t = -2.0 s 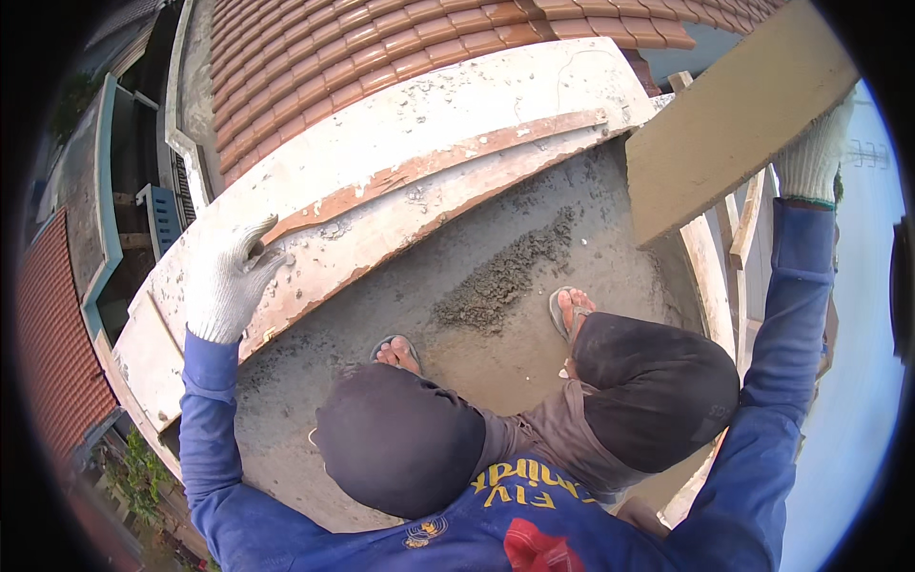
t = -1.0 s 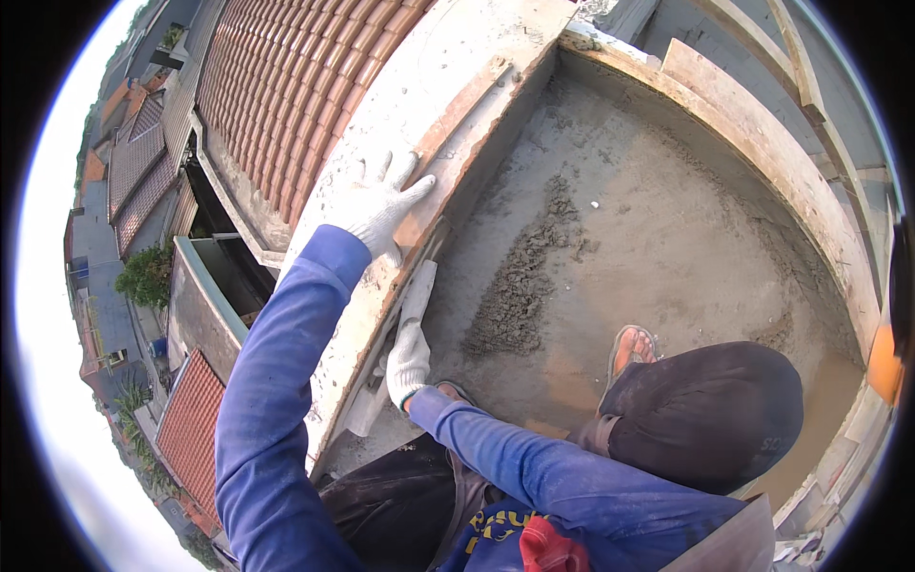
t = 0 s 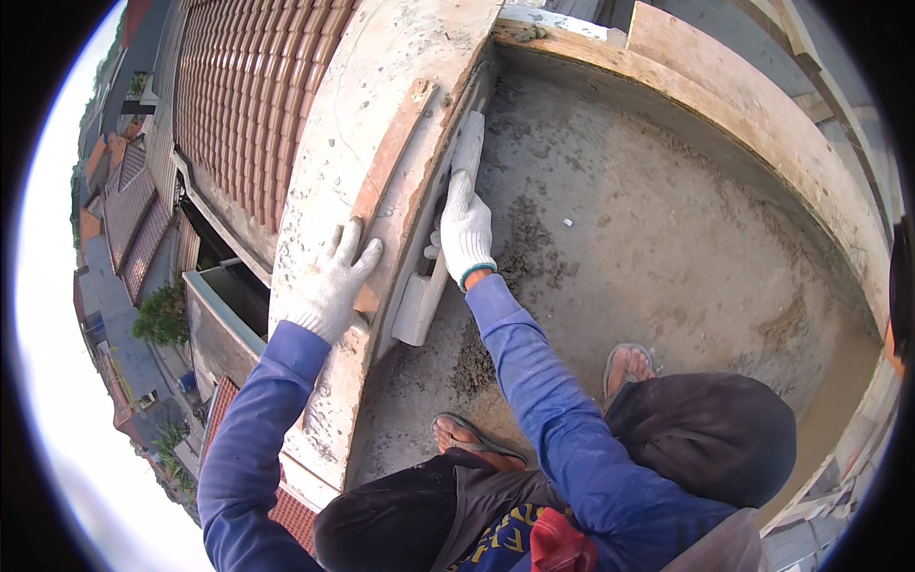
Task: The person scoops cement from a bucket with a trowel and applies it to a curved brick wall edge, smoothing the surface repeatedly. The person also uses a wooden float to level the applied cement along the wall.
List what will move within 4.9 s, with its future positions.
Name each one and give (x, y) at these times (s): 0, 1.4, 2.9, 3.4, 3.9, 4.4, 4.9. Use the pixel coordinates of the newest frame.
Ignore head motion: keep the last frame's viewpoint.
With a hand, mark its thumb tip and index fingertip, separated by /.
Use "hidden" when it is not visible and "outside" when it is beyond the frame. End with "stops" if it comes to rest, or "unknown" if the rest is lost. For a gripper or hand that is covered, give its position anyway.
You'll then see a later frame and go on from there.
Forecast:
long wooden float: (436, 222) (437, 210) (473, 286) (416, 339) (449, 206) (479, 242) (465, 240)
right hand: (460, 174)/(443, 196) (475, 168)/(445, 192) (519, 238)/(498, 235) (445, 305)/(422, 310) (492, 148)/(457, 180) (540, 198)/(502, 204) (512, 186)/(484, 191)

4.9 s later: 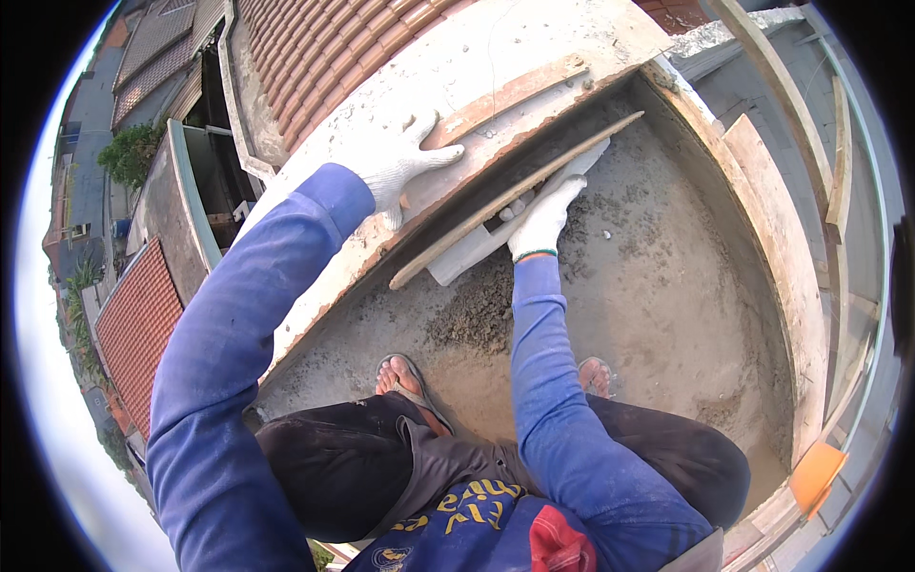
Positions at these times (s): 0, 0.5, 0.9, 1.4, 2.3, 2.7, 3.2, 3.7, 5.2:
long wooden float: (512, 203) (487, 198) (524, 182) (615, 153) (685, 243) (660, 256) (655, 255) (632, 282) (638, 300)
left hand: (386, 218)/(456, 151) (388, 226)/(456, 156) (386, 225)/(456, 153) (398, 224)/(469, 152) (377, 219)/(447, 145) (529, 230)/(535, 214) (592, 246)/(581, 237) (559, 333)/(557, 315) (683, 136)/(706, 116)
right hand: (585, 182)/(546, 173) (560, 170)/(513, 168) (597, 158)/(550, 151) (724, 118)/(664, 93) (671, 252)/(691, 247) (648, 253)/(663, 253) (642, 250)/(656, 250) (603, 288)/(618, 273) (764, 284)/(780, 263)

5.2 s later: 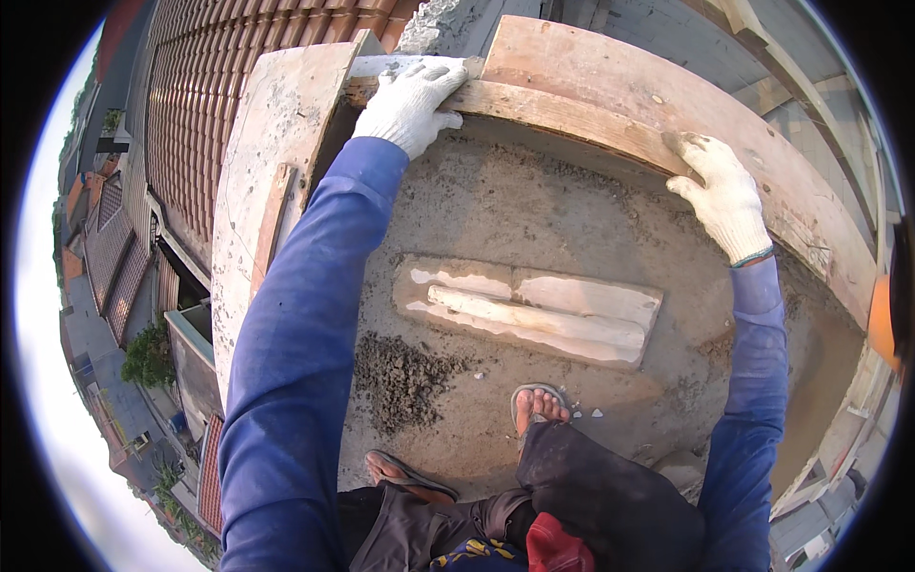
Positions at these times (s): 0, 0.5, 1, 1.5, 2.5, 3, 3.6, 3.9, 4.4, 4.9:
long wooden float: (526, 310) (526, 310) (538, 307) (505, 328) (561, 320) (640, 331) (730, 436) (648, 488) (564, 494) (613, 544)
left hand: (454, 112)/(460, 68) (456, 124)/(458, 67) (508, 349)/(514, 293) (484, 355)/(491, 315) (148, 239)/(151, 178) (409, 59)/(426, 28) (705, 283)/(708, 270) (719, 329)/(722, 324) (731, 321)/(731, 307) (768, 430)/(774, 409)
right hand: (680, 184)/(685, 141) (674, 183)/(679, 150) (543, 358)/(550, 315) (544, 353)/(547, 322) (555, 357)/(565, 324) (624, 383)/(640, 349) (680, 460)/(699, 456) (595, 505)/(617, 499) (522, 499)/(538, 500) (646, 554)/(657, 560)

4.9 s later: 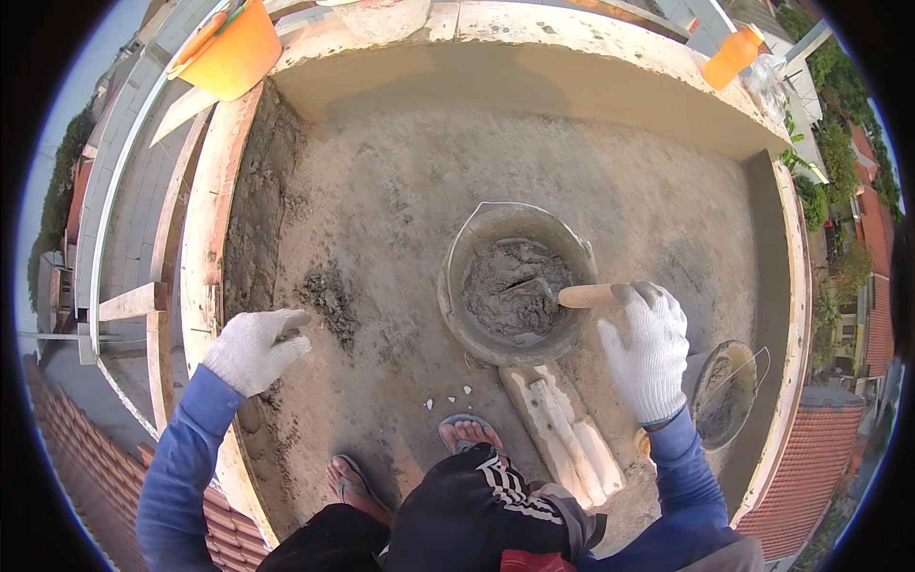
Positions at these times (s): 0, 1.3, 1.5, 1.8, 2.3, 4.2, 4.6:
steel trowel with wooden handle: (563, 296) (592, 294) (618, 315) (552, 381) (529, 358) (570, 377) (610, 357)
dark cement bucket with wire handle: (516, 286) (516, 283) (540, 319) (530, 320) (532, 312) (545, 320) (542, 319)
left hand: (300, 344)/(298, 317) (470, 257)/(497, 229) (497, 298)/(520, 261) (487, 305)/(510, 266) (480, 306)/(500, 271) (513, 320)/(522, 271) (486, 308)/(505, 268)
right hand: (609, 329)/(624, 299) (619, 353)/(628, 334) (626, 357)/(638, 348) (552, 400)/(571, 408) (553, 365)/(527, 390) (580, 398)/(587, 412) (596, 399)/(610, 397)

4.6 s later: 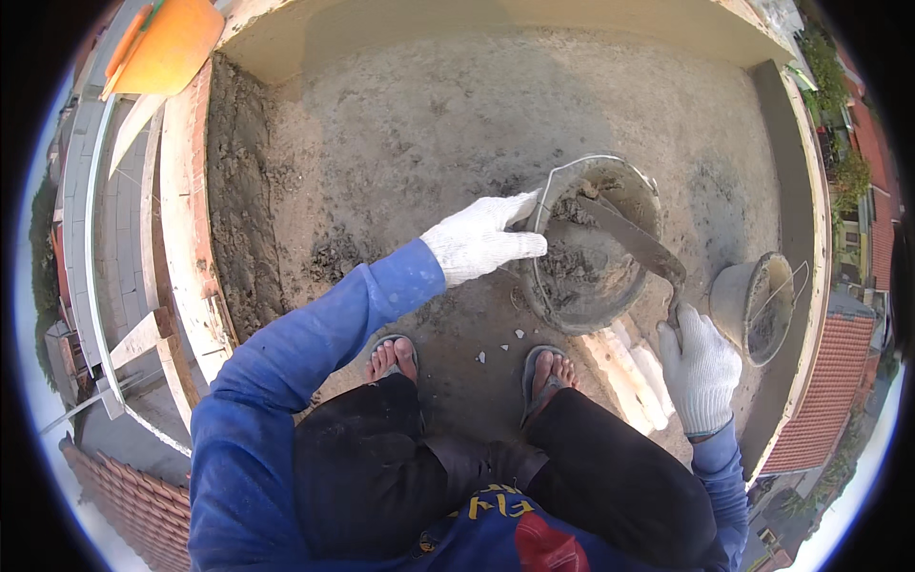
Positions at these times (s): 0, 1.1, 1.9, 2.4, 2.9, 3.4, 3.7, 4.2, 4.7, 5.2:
steel trowel with wooden handle: (669, 279) (563, 224) (276, 186) (384, 123) (224, 162) (245, 180) (217, 221) (202, 156) (216, 134) (243, 152)
dark cement bucket with wire handle: (592, 246) (552, 225) stops
left hand: (534, 246)/(538, 195) (229, 213)/(217, 183) (199, 170)/(197, 159) (196, 171)/(192, 160) (195, 172)/(192, 161) (190, 178)/(187, 167) stops
right hand: (661, 325)/(672, 320) (593, 252)/(580, 261) (281, 187)/(282, 203) (384, 121)/(384, 133) (212, 181)/(241, 170) (256, 177)/(255, 195) (230, 210)/(225, 237) (215, 142)/(205, 166) (223, 127)/(223, 150) (245, 149)/(245, 173)

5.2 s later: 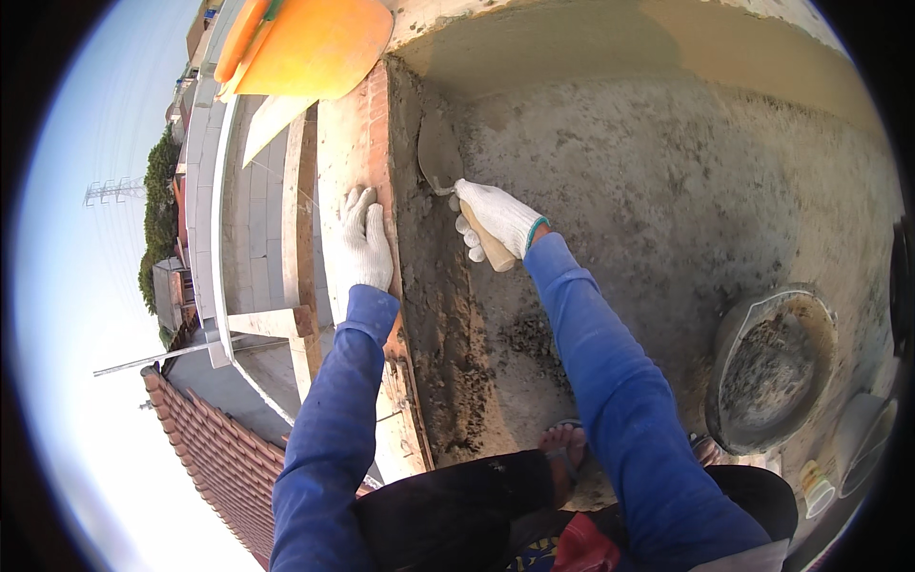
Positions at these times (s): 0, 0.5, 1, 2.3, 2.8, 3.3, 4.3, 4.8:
steel trowel with wooden handle: (449, 189) (440, 211) (429, 220) (870, 353) (809, 407) (771, 439) (454, 298) (439, 334)
left hand: (368, 212)/(362, 193) (370, 209)/(364, 193) (369, 211)/(364, 194) (363, 196)/(351, 182) (711, 383)/(707, 366) (659, 395)/(657, 349) (383, 295)/(377, 232) (382, 294)/(377, 234)
right hand: (453, 187)/(450, 213) (444, 220)/(445, 245) (436, 226)/(437, 248) (833, 446)/(843, 426) (803, 440)/(816, 436) (773, 464)/(766, 470) (444, 332)/(463, 317) (454, 331)/(444, 352)

